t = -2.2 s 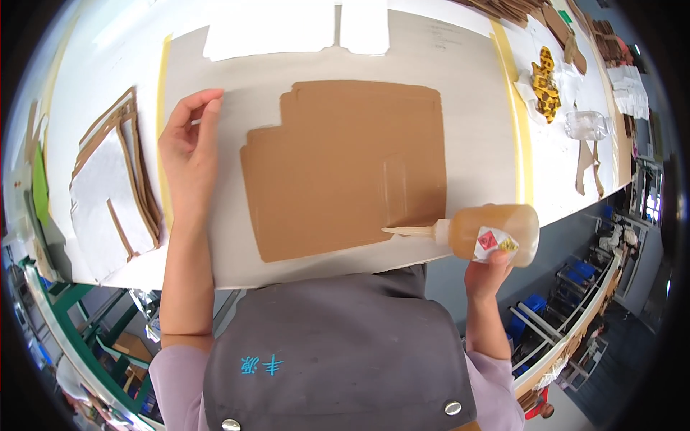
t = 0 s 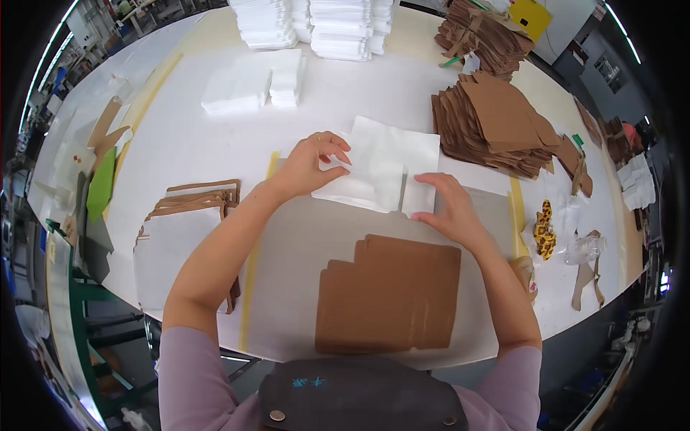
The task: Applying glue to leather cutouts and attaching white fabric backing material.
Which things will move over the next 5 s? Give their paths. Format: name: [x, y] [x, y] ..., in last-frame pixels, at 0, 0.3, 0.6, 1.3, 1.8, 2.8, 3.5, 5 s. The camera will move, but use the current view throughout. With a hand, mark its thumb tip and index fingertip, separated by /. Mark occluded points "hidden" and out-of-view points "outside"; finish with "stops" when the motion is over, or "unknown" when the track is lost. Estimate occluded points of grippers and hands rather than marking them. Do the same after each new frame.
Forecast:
white fabric backing sheet: [379, 164] [404, 170] [398, 163] [387, 139] [440, 69] [372, 190] [373, 193] [397, 282]
left hand: [345, 174]/[344, 159] [372, 176]/[374, 174] [374, 116]/[360, 137] [370, 88]/[361, 96] [358, 1]/[360, 14] [333, 200]/[321, 185] [329, 200]/[313, 191] [342, 290]/[349, 282]
right hand: [413, 204]/[415, 172] [453, 211]/[451, 206] [450, 159]/[454, 161] [437, 176]/[433, 171] [498, 73]/[497, 73] [423, 197]/[428, 184] [423, 206]/[425, 206] [453, 294]/[453, 271]

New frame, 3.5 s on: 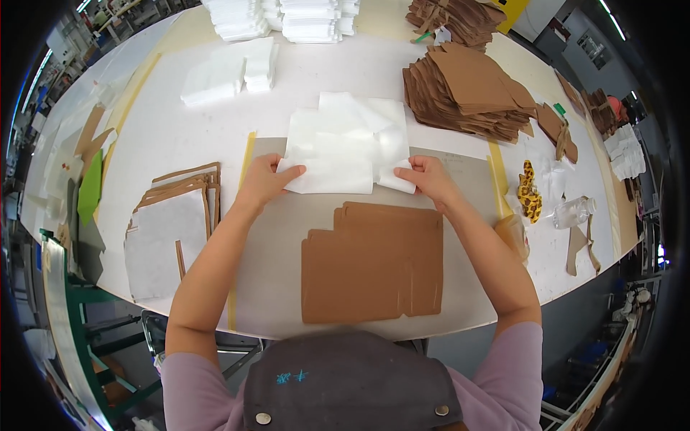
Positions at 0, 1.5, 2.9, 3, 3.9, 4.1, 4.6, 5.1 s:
white fabric backing sheet: [347, 164] [378, 241] [376, 243] [375, 243] [389, 244] [395, 239] [385, 242] [390, 246]
left hand: [302, 172]/[286, 166] [321, 257]/[328, 249] [318, 264]/[325, 248] [317, 263]/[323, 247] [347, 261]/[348, 225] [364, 245]/[372, 219] [406, 233]/[433, 218] [414, 237]/[441, 219]
right hand: [396, 169]/[398, 170] [437, 254]/[433, 230] [441, 251]/[438, 233] [441, 252]/[438, 234] [441, 252]/[440, 233] [435, 251]/[435, 234] [435, 252]/[436, 236] [442, 288]/[448, 285]

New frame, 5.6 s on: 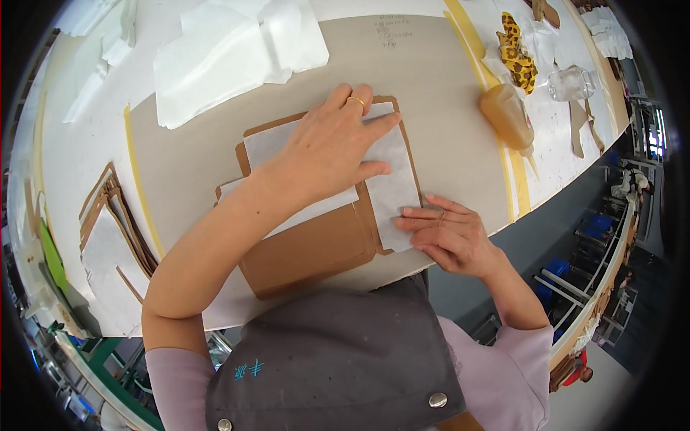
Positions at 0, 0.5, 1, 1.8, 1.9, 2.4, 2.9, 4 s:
white fabric backing sheet: [329, 181] [336, 175] [339, 173] [313, 176] [314, 177] [322, 189] stops
left hand: [381, 166]/[394, 119] [375, 173]/[391, 120] [375, 172]/[387, 111] [300, 249]/[285, 180] [288, 253]/[278, 190] [257, 279]/[276, 263] [282, 306]/[272, 272] [327, 301]/[353, 268]
right hand: [418, 242]/[421, 244] [412, 245]/[413, 247] [417, 267]/[408, 242] [328, 209]/[315, 168] [336, 215]/[322, 183] [368, 247]/[341, 245] [306, 256]/[263, 230] [387, 107]/[378, 83]

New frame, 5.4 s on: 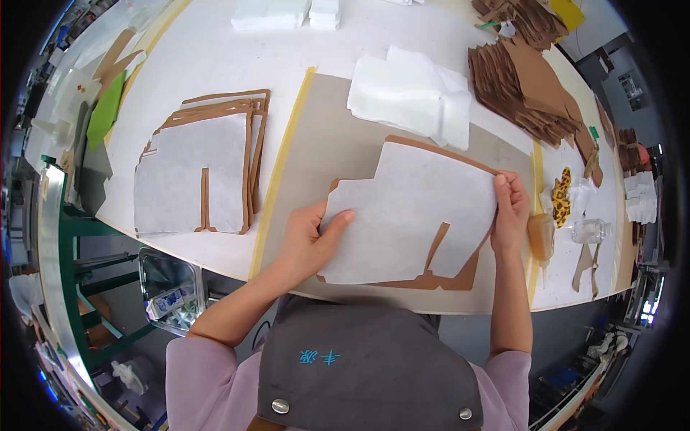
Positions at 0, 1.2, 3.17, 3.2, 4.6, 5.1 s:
glue squeeze bottle: [541, 237] [547, 238] [524, 251] [525, 252] [475, 214] [443, 204]
brown leather cutout: [412, 215] [206, 175] [206, 169] stops
white fabric backing sheet: [412, 213] [206, 175] [205, 168] stops
left hand: [350, 216]/[351, 210] [197, 160]/[184, 133] [363, 184]/[378, 165] [362, 184]/[377, 165] [362, 170]/[373, 154] [355, 160]/[365, 146]
right hand: [497, 180]/[490, 177] [553, 238]/[564, 230] [522, 260]/[528, 253] [522, 259]/[528, 252] [473, 229]/[482, 208] [449, 221]/[456, 198]

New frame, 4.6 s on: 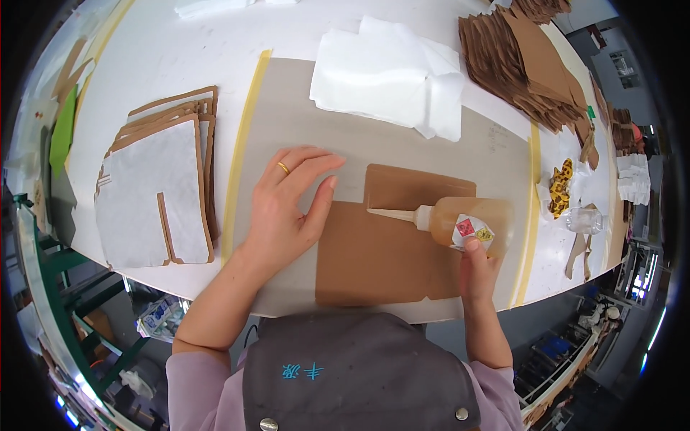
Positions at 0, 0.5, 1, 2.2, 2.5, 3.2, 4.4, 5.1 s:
glue squeeze bottle: [466, 224] [434, 214] [508, 216] [518, 272] [498, 279] [508, 257] [460, 314] [527, 259]
left hand: [327, 179]/[339, 160] [318, 167]/[329, 149] [320, 159]/[328, 144] [301, 142]/[305, 134] [303, 142]/[305, 134] [306, 146]/[307, 140] [313, 149]/[319, 141] [330, 178]/[337, 166]
right hand: [463, 237]/[473, 208] [435, 230]/[443, 198] [526, 231]/[511, 203] [527, 277]/[527, 258] [505, 291]/[512, 265] [515, 265]/[512, 240] [454, 336]/[471, 301] [518, 271]/[537, 258]

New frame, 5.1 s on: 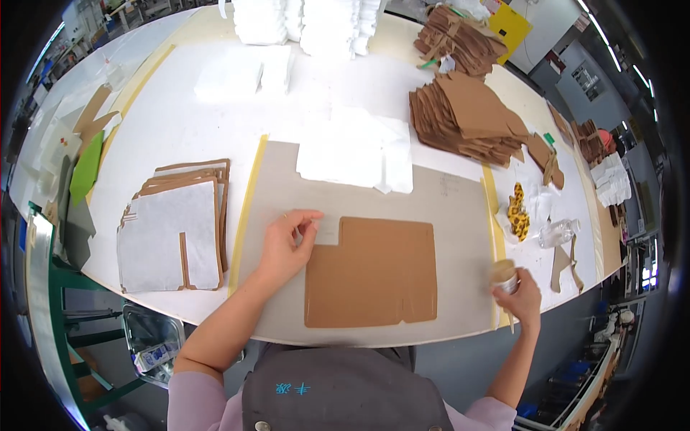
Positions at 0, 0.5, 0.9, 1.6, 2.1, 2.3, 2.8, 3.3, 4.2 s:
glue squeeze bottle: [503, 279] [513, 266] stops
white fabric backing sheet: [356, 149] [356, 149] [355, 141] [364, 126] [370, 101] [361, 171] [352, 162] [354, 155] [363, 214]
left hand: [313, 225]/[317, 216] [323, 235]/[324, 223] [337, 164]/[324, 107] [339, 111]/[333, 110] [323, 100]/[330, 87] [314, 167]/[326, 157] [311, 160]/[297, 150] [309, 169]/[291, 141] [315, 209]/[309, 175]
right hand: [495, 289]/[512, 274] [335, 181]/[335, 164] [356, 150]/[360, 151] [401, 141]/[400, 134] [431, 127]/[428, 114] [416, 179]/[411, 172] [393, 176]/[400, 156] [392, 154]/[405, 141] [427, 218]/[419, 203]

